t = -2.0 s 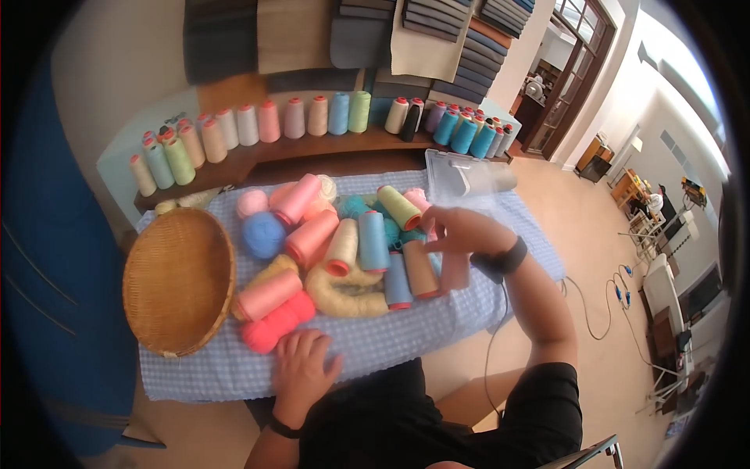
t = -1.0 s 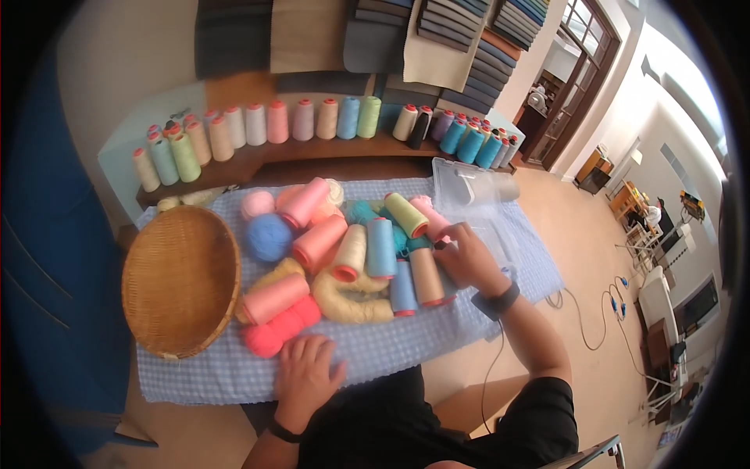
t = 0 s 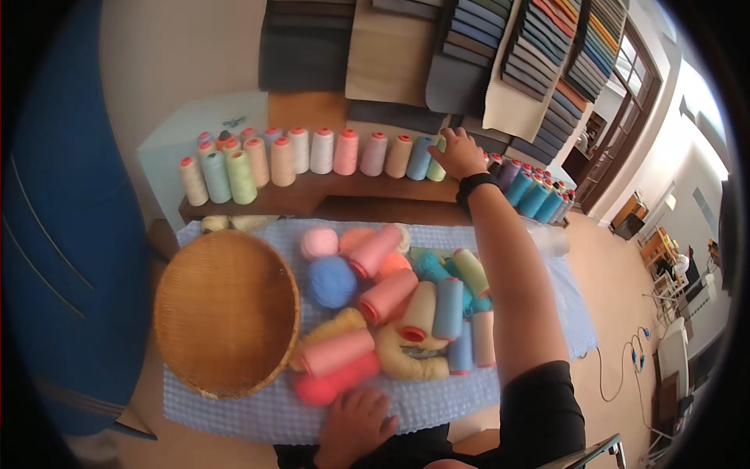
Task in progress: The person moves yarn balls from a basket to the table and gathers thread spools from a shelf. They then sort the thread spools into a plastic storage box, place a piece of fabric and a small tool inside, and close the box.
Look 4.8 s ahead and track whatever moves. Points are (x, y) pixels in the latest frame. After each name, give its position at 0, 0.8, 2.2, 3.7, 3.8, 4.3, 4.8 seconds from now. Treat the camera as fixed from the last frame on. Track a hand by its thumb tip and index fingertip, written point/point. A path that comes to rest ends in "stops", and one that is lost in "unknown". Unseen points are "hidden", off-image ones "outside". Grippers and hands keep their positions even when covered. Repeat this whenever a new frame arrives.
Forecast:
light blue thread spool: (420, 158) (421, 160) (477, 328) (474, 323) stops
light green thread spool: (437, 165) (439, 171) (505, 329) (505, 318) stops
right hand: (429, 149)/(444, 136) (420, 152)/(436, 142) (482, 316)/(486, 295) (514, 347)/(515, 311) (514, 351)/(515, 312) (512, 316)/(514, 277) (397, 159)/(398, 145)

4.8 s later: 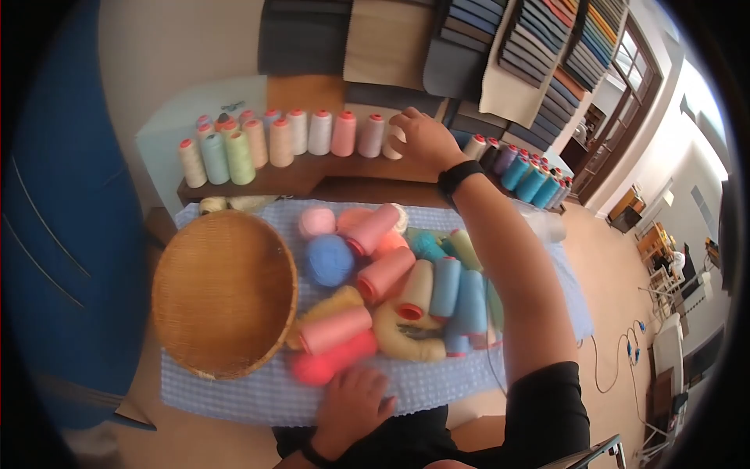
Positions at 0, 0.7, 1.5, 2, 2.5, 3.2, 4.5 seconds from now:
mauve thread spool: (371, 136) (373, 136) (490, 149) (566, 312) (573, 312) (526, 337) (440, 194)
tan thread spool: (394, 142) (393, 148) (505, 184) (572, 335) (579, 330) (537, 350) (457, 213)
right hand: (394, 139)/(396, 126) (370, 136)/(382, 120) (492, 154)/(506, 131) (574, 311)/(579, 291) (577, 312)/(579, 296) (532, 335)/(529, 315) (442, 196)/(445, 171)

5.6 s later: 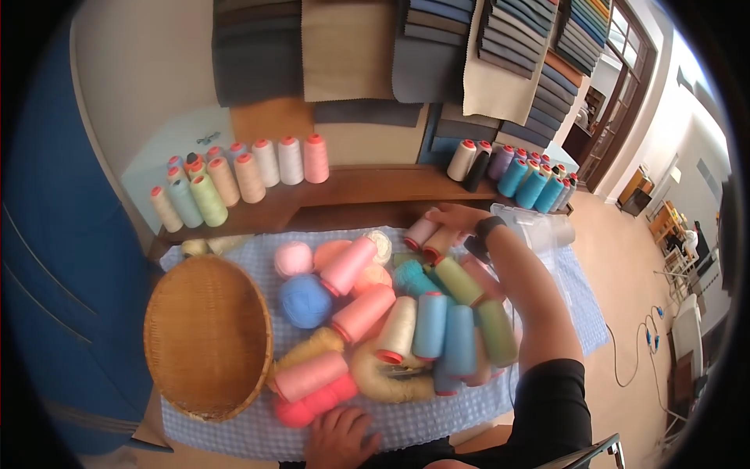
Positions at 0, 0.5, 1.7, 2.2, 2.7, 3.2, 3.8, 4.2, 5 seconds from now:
pink thread spool: (315, 159) (315, 159) (315, 159) (313, 168) (314, 179) (408, 173) (498, 232) (495, 242) (499, 255)
white thread spool: (291, 161) (291, 161) (291, 161) (287, 162) (289, 166) (382, 143) (487, 209) (485, 224) (482, 237)
right hand: (427, 215)/(432, 215) (427, 229)/(439, 214) (313, 155)/(317, 125) (287, 156)/(297, 132) (289, 169)/(303, 146) (381, 149)/(407, 127) (481, 206)/(499, 194) (480, 225)/(491, 207) (474, 229)/(483, 213)

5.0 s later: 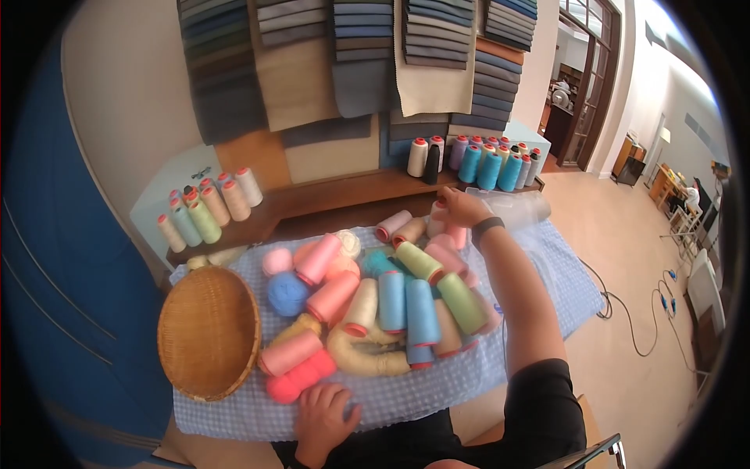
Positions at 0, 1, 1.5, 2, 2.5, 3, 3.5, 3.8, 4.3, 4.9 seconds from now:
cream thread spool: (417, 158) (415, 158) (413, 161) (414, 159) (383, 169) (364, 212) (371, 225) (373, 228) (373, 230) (367, 221)
black thread spool: (431, 162) hidden hidden (425, 182) (405, 190) (388, 233) (388, 239) (389, 241) (391, 238) (391, 233)
left hand: (357, 407)/(350, 396) (355, 406)/(346, 391) (354, 407)/(348, 390) (355, 408)/(346, 391) (357, 408)/(348, 397) (356, 408)/(347, 398) (357, 408)/(348, 397) (358, 408)/(350, 397) (354, 409)/(350, 399) (261, 303)/(254, 292)
right hand: (434, 215)/(442, 200) (412, 154)/(418, 137) (407, 159)/(415, 143) (406, 165)/(415, 150) (377, 171)/(392, 152) (362, 221)/(369, 200) (365, 228)/(374, 208) (368, 230)/(376, 211) (369, 221)/(377, 203) (357, 317)/(366, 302)

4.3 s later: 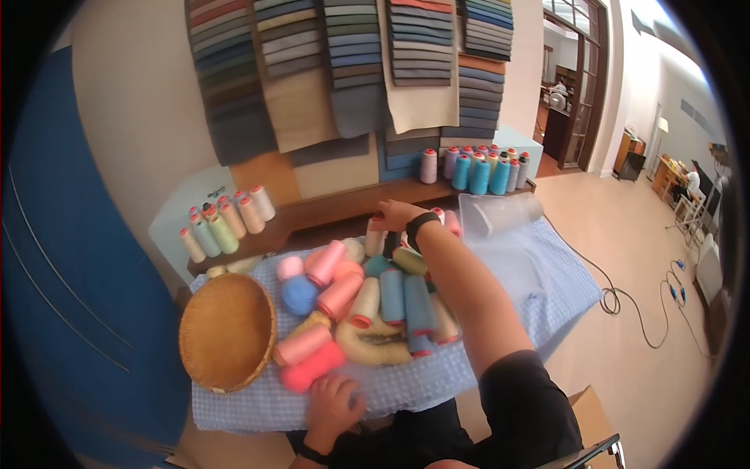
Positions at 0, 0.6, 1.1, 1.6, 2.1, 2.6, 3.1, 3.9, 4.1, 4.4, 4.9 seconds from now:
peach thread spool: (251, 215) (251, 215) (251, 215) (255, 220) (253, 223) (252, 224) (260, 216) (310, 243) (311, 245) hidden hidden
white thread spool: (264, 203) (264, 203) (264, 203) (264, 203) (265, 205) (264, 207) (273, 192) (328, 226) stops
left hand: (361, 395)/(357, 386) (278, 292)/(272, 283) (256, 220)/(248, 214) (255, 213)/(245, 194) (259, 201)/(247, 190) (262, 197)/(252, 188) (276, 189)/(264, 179) (332, 226)/(324, 209) (332, 231)/(326, 214) (333, 239)/(326, 223) (332, 234)/(332, 210)
right hand: (371, 228)/(378, 213) (358, 300)/(365, 286) (370, 308)/(377, 302) (381, 306)/(393, 307) (380, 306)/(392, 309) stops

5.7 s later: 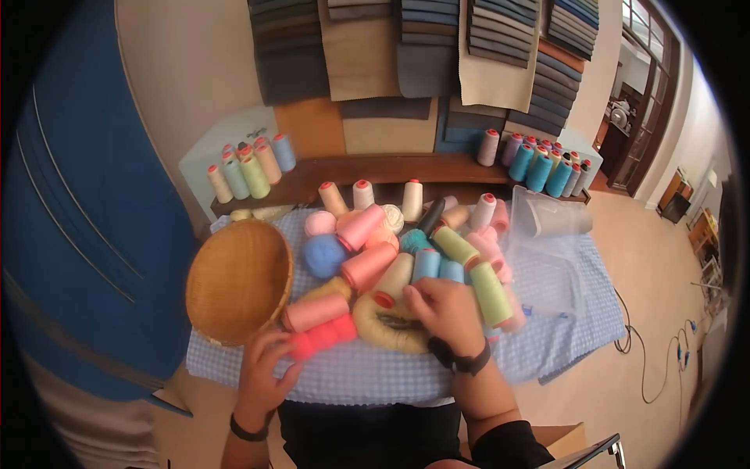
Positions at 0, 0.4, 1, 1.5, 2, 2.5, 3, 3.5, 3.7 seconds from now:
pale yellow yarn skein: (383, 332) (383, 332) (383, 332) (383, 332) (383, 332) (372, 325) (374, 318) (395, 294) (400, 290)
right hand: (405, 292)/(412, 295) (404, 294)/(412, 297) (526, 304)/(531, 293) (502, 328)/(503, 323) (386, 365)/(386, 351) (374, 356)/(382, 322) (373, 341)/(381, 324) (398, 331)/(402, 291) (406, 334)/(408, 289)

